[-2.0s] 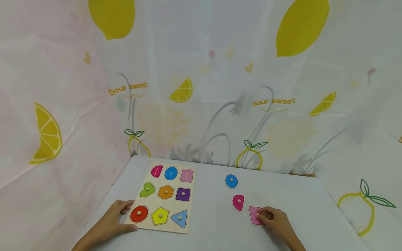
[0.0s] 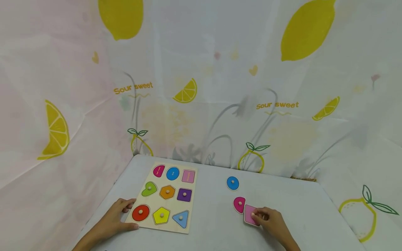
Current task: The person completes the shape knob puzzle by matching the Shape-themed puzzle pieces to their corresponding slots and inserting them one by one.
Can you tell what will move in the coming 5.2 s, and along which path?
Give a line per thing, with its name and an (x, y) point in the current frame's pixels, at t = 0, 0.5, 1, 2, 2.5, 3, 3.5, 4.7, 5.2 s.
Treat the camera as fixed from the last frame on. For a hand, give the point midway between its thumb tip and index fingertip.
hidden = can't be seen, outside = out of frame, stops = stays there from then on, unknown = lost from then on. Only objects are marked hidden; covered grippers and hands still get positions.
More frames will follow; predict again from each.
pink square puzzle piece: (252, 215) (248, 214) (244, 211) (232, 204) (224, 201) (215, 195) (206, 189) (190, 178) (188, 176)
right hand: (250, 216) (245, 214) (241, 211) (229, 205) (221, 201) (212, 196) (202, 190) (186, 180) (185, 178)

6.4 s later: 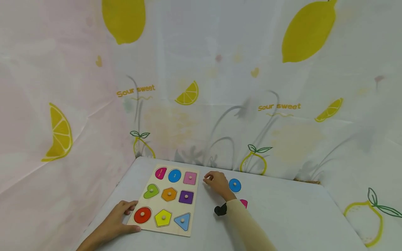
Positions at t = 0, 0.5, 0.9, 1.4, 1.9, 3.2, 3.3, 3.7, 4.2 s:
blue oval puzzle piece: (235, 185) (235, 185) (235, 185) (235, 185) (235, 185) (223, 183) (221, 183) (213, 183) (201, 183)
right hand: (200, 180) (218, 183) (229, 184) (232, 186) (231, 185) (220, 183) (218, 183) (209, 183) (198, 183)

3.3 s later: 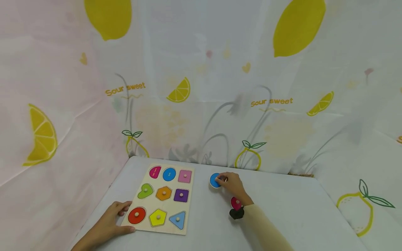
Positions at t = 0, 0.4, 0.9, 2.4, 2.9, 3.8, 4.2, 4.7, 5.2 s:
blue oval puzzle piece: (216, 181) (207, 181) (196, 181) (171, 179) (169, 177) stops
right hand: (213, 181) (204, 181) (192, 181) (167, 179) (165, 178) (165, 175) (165, 174) (165, 174) (186, 178)

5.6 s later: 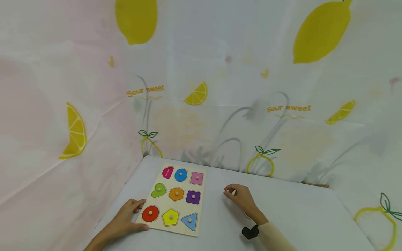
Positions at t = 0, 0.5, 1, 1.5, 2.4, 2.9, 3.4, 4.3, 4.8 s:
magenta semicircle puzzle piece: (249, 209) (249, 209) (249, 209) (248, 209) (246, 206) (241, 203) (236, 201) (227, 197) (220, 193)
right hand: (221, 192) (237, 205) (246, 209) (246, 210) (244, 206) (239, 203) (234, 202) (224, 198) (218, 194)

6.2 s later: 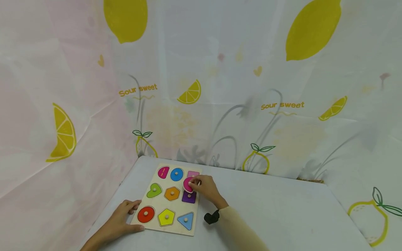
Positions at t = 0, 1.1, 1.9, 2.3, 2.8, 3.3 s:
magenta semicircle puzzle piece: (189, 184) (176, 179) (166, 177) (165, 177) (165, 175) (164, 172)
right hand: (186, 185) (172, 180) (162, 178) (162, 178) (160, 176) (160, 171)

